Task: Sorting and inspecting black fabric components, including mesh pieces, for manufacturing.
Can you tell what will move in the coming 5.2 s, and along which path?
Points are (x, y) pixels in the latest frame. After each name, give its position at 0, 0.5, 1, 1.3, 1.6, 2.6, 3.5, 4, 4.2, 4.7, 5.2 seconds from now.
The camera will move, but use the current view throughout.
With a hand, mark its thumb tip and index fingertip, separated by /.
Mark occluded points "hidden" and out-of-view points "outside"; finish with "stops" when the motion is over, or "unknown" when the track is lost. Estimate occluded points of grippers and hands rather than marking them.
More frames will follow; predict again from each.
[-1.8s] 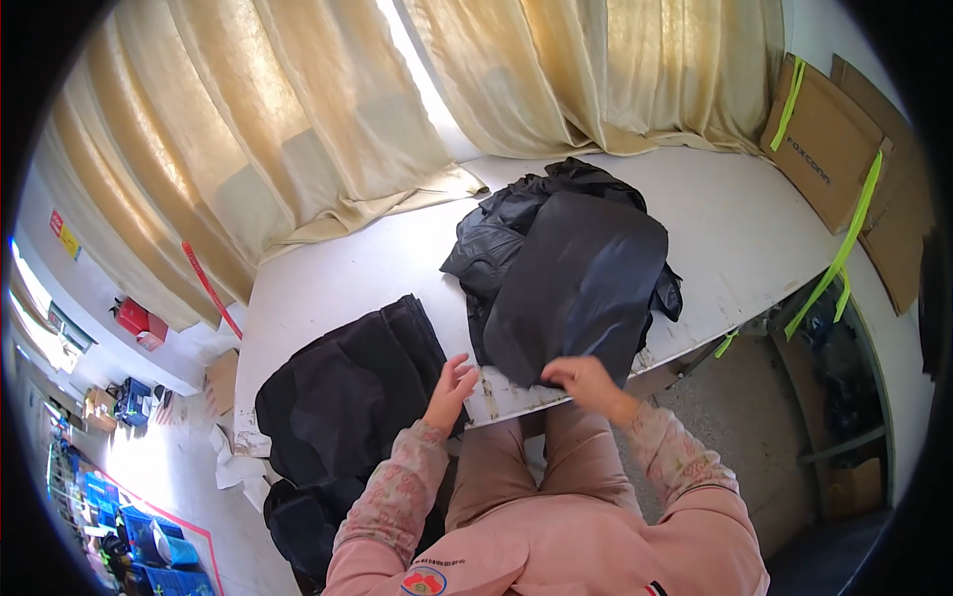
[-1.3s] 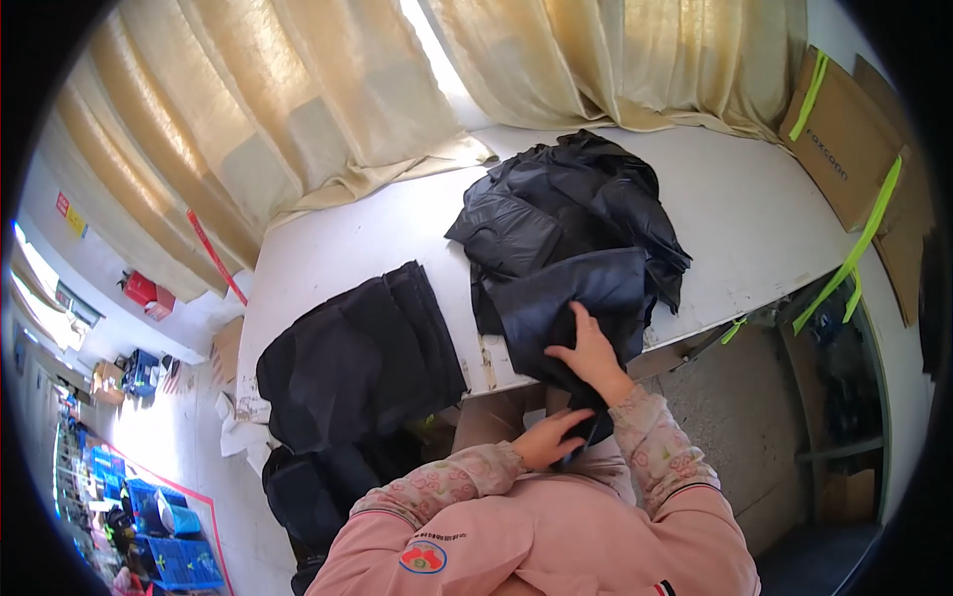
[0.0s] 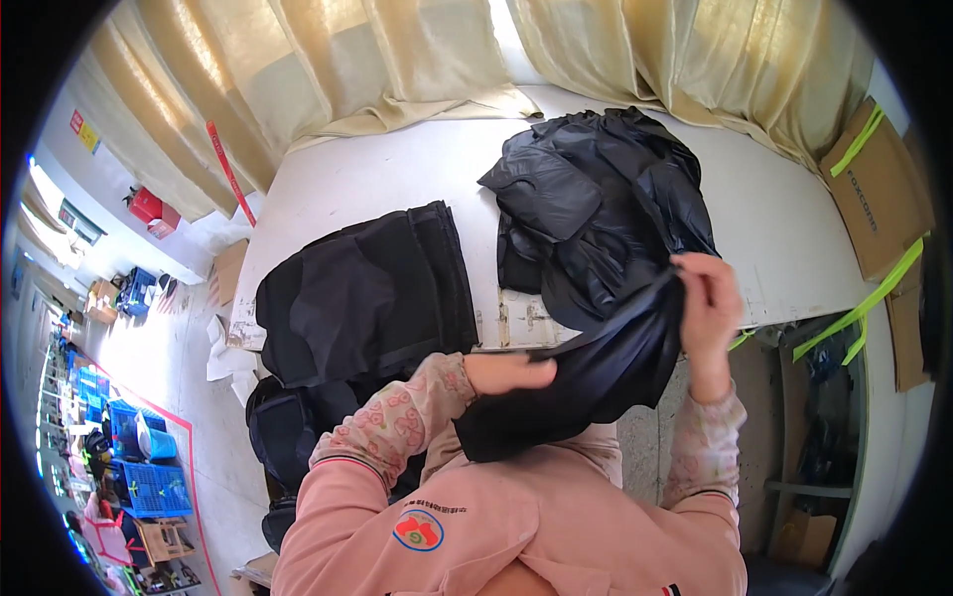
black fabric and mesh panel: (584, 375) (524, 380) (517, 362) (579, 268) (570, 216) (582, 266) (375, 247) (386, 291) (358, 296) stops
black fabric and mesh panel: hidden hidden hidden hidden hidden hidden hidden (665, 218) (665, 218) (677, 220) (535, 300)
left hand: (547, 365)/(563, 356) (525, 303)/(549, 302) (471, 274)/(472, 264) (457, 297)/(459, 268) (514, 355)/(530, 324) (415, 276)/(430, 271) (269, 311)/(274, 302) (349, 306)/(333, 276) (418, 345)/(406, 305) (435, 318)/(431, 288) (483, 306)/(483, 284)
right hand: (677, 275)/(679, 265) (556, 354)/(561, 313) (575, 346)/(590, 316) (664, 223)/(676, 213) (693, 177)/(688, 170) (723, 241)/(711, 224) (357, 111)/(366, 57) (436, 280)/(450, 252) (465, 262)/(473, 237) (663, 255)/(694, 236) (559, 333)/(567, 319)

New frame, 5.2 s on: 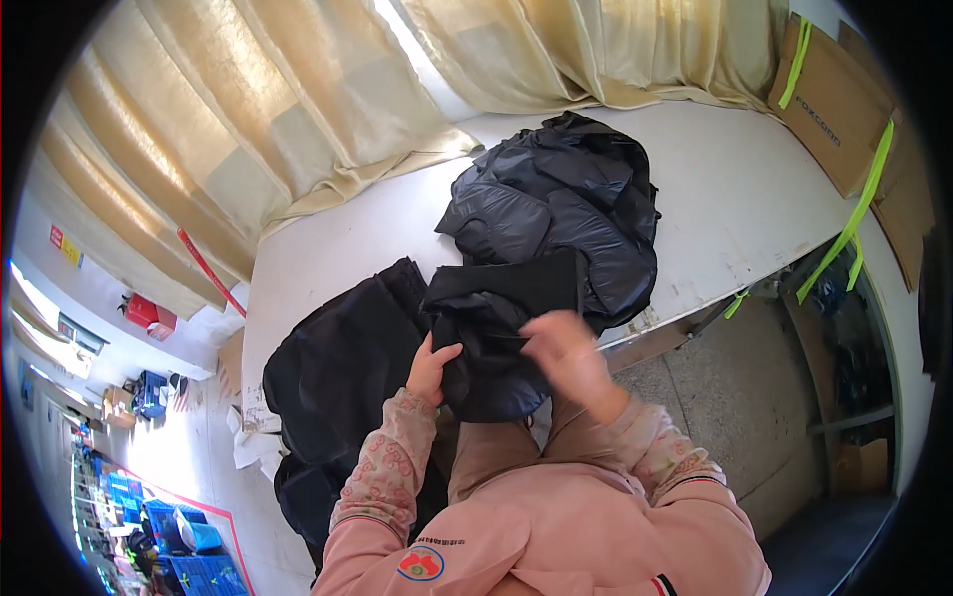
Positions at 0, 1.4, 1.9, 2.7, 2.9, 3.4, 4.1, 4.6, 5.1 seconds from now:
black fabric and mesh panel: (499, 331) (499, 406) (486, 418) (433, 381) (436, 380) (479, 316) (464, 378) (508, 314) (463, 289)
left hand: (463, 346)/(459, 325) (486, 381)/(482, 337) (464, 445)/(512, 397) (387, 313)/(412, 303) (402, 326)/(409, 302) (485, 437)/(496, 401) (367, 407)/(398, 367) (455, 310)/(443, 245) (431, 255)/(409, 231)
right hand: (536, 354)/(539, 339) (599, 275)/(592, 254) (562, 251)/(536, 226) (516, 321)/(505, 301) (518, 338)/(521, 311) (587, 179)/(579, 179) (589, 256)/(601, 253) (499, 295)/(498, 266) (629, 217)/(633, 180)

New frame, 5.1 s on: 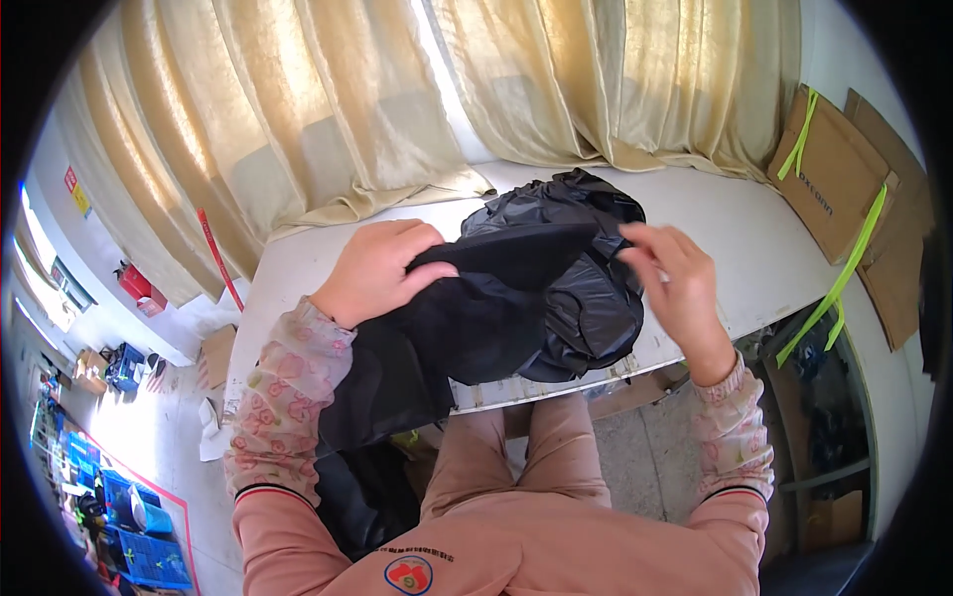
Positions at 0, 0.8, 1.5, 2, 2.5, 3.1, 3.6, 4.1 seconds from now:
black fabric and mesh panel: (484, 298) (340, 339) (364, 360) (341, 373) stops
black fabric and mesh panel: (508, 262) (508, 262) (508, 262) (514, 267) (453, 372) (481, 407) (478, 367) (501, 419)
left hand: (452, 274)/(436, 251) (359, 360)/(371, 349) (355, 382)/(338, 351) (418, 396)/(407, 361) (369, 361)/(394, 352) (484, 439)/(495, 421) (464, 386)/(429, 308) (466, 347)/(479, 337)
right hand: (620, 263)/(627, 232) (240, 238)/(247, 217) (423, 357)/(435, 336) (539, 272)/(554, 264) (512, 437)/(507, 434) (483, 388)/(474, 367) (492, 349)/(481, 336) (550, 411)/(530, 344)

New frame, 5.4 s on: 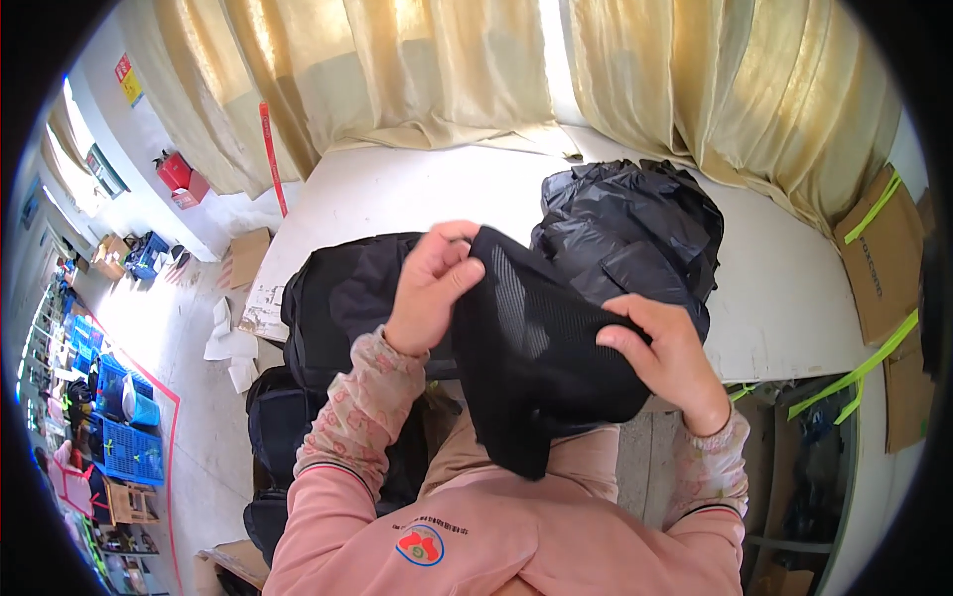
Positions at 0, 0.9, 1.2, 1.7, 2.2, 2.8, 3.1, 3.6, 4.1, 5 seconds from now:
black fabric and mesh panel: (536, 350) (628, 285) (624, 301) (569, 342) (634, 282) (569, 270) (563, 266) (483, 306) (399, 256) (434, 297)
black fabric and mesh panel: (633, 261) (633, 261) (633, 261) (633, 261) (633, 261) (633, 261) (633, 261) (633, 261) (633, 261) (636, 315)
left hand: (478, 262)/(480, 229) (567, 336)/(582, 321) (549, 323)/(575, 313) (510, 360)/(543, 354) (447, 322)/(453, 286) (565, 215)/(553, 172) (584, 177)/(572, 135) (470, 326)/(484, 315) (271, 291)/(261, 270) (399, 294)/(402, 287)
right hand: (604, 336)/(613, 312) (750, 253)/(735, 223) (750, 273)/(737, 247) (668, 287)/(676, 276) (750, 253)/(749, 238) (703, 274)/(718, 256) (643, 266)/(657, 207) (483, 116)/(504, 148) (487, 165)/(485, 129) (620, 337)/(629, 319)

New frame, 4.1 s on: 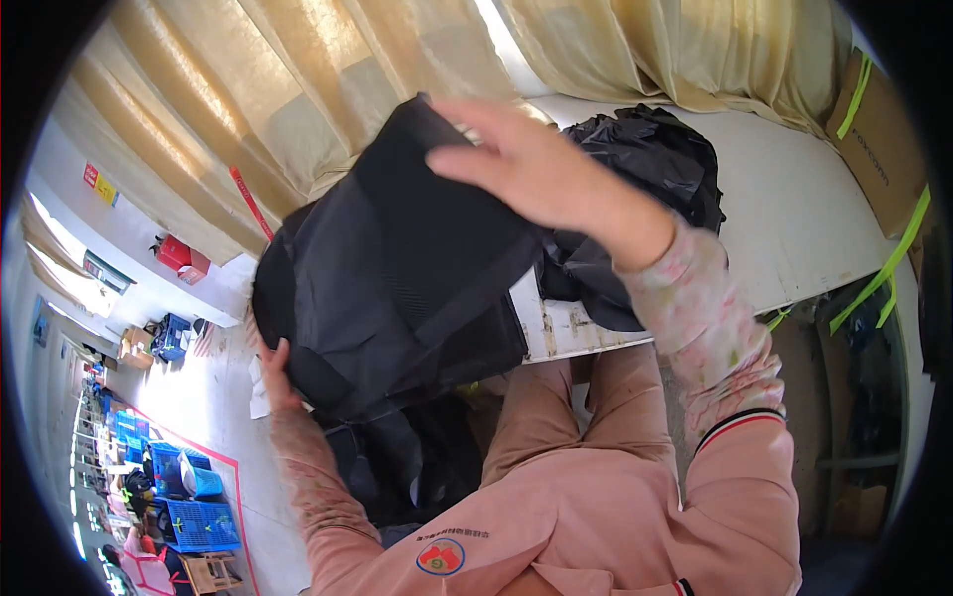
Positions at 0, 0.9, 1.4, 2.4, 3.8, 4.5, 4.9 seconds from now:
black fabric and mesh panel: (395, 276) (407, 316) stops
black fabric and mesh panel: (603, 276) (654, 271) (617, 341) (610, 342) (533, 339) (609, 297) (578, 330)
left hand: (292, 338)/(279, 321) (413, 309)/(415, 302) (574, 319)/(576, 316) (564, 341)/(577, 322) (486, 321)/(523, 298) (475, 305)/(522, 285) (553, 295)/(584, 276)
right hand: (444, 166)/(435, 130) (644, 296)/(648, 277) (596, 421)/(592, 415) (591, 352)/(603, 341) (613, 323)/(602, 276) (737, 235)/(741, 203) (624, 310)/(631, 275)

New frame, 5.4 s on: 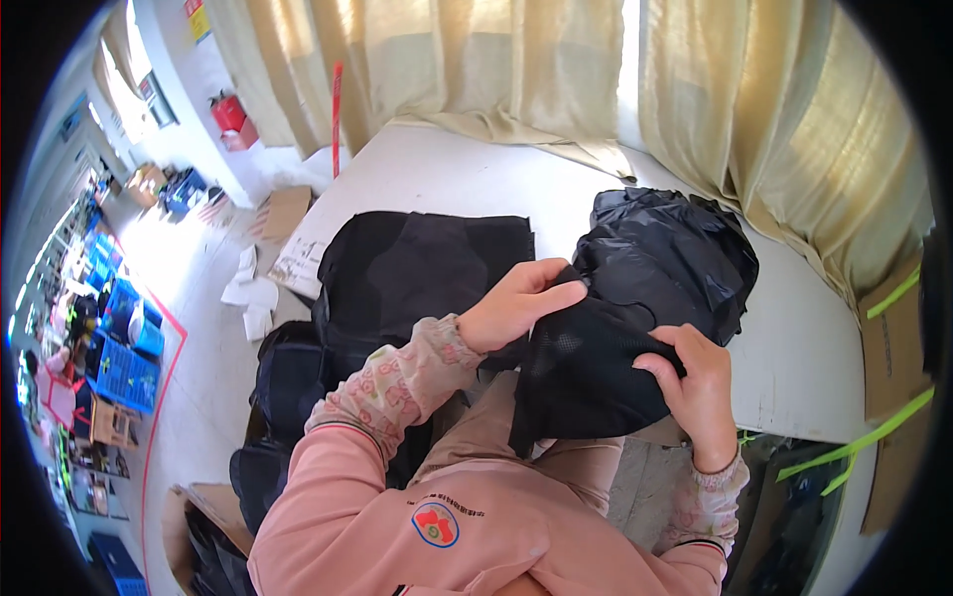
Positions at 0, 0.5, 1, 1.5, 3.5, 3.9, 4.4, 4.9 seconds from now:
black fabric and mesh panel: (588, 370) (628, 308) (664, 306) (620, 371) (440, 273) stops
black fabric and mesh panel: (655, 276) hidden hidden hidden (639, 317) (615, 355) (626, 412) (607, 417)
left hand: (570, 276)/(582, 286) (500, 303)/(524, 297) (565, 335)/(574, 333) (571, 309)/(604, 317) (383, 251)/(383, 243) (528, 293)/(558, 319) (579, 430)/(597, 412) (567, 354)/(581, 358)
right hand: (643, 359)/(662, 341) (729, 264)/(726, 257) (789, 258)/(781, 221) (686, 276)/(686, 268) (677, 333)/(698, 318) (637, 429)/(632, 423) (600, 384)/(628, 363) (569, 440)/(566, 426)

